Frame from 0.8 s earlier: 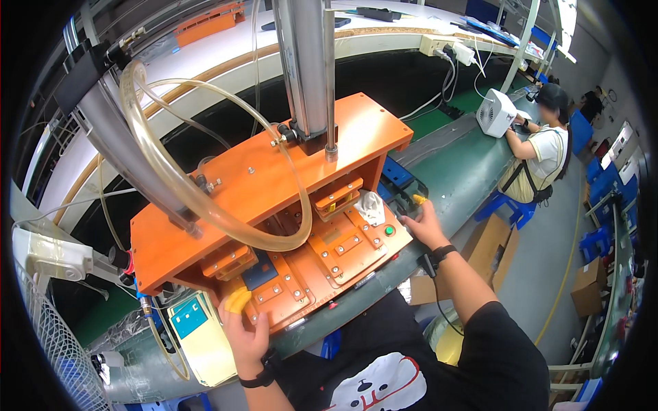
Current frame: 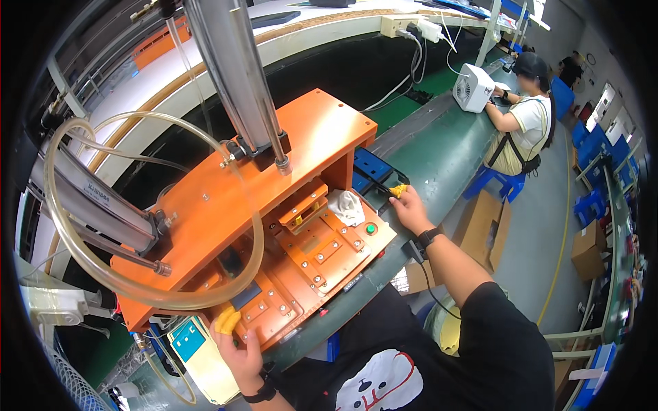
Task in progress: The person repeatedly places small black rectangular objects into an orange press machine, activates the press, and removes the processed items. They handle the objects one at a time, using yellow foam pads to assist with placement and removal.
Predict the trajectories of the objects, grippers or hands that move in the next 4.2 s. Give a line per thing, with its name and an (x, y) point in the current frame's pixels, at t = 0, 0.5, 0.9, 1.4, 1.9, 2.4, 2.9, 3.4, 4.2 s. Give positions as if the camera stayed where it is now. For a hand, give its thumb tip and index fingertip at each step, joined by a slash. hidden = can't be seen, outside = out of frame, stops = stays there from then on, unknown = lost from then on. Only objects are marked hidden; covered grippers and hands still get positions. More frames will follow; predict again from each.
right hand: (390, 199)/(400, 204) (384, 201)/(391, 199) (381, 201)/(391, 193) (379, 205)/(388, 201) (382, 203)/(390, 193) (381, 205)/(392, 200) (382, 205)/(391, 200) (381, 205)/(391, 198) (389, 199)/(395, 195)

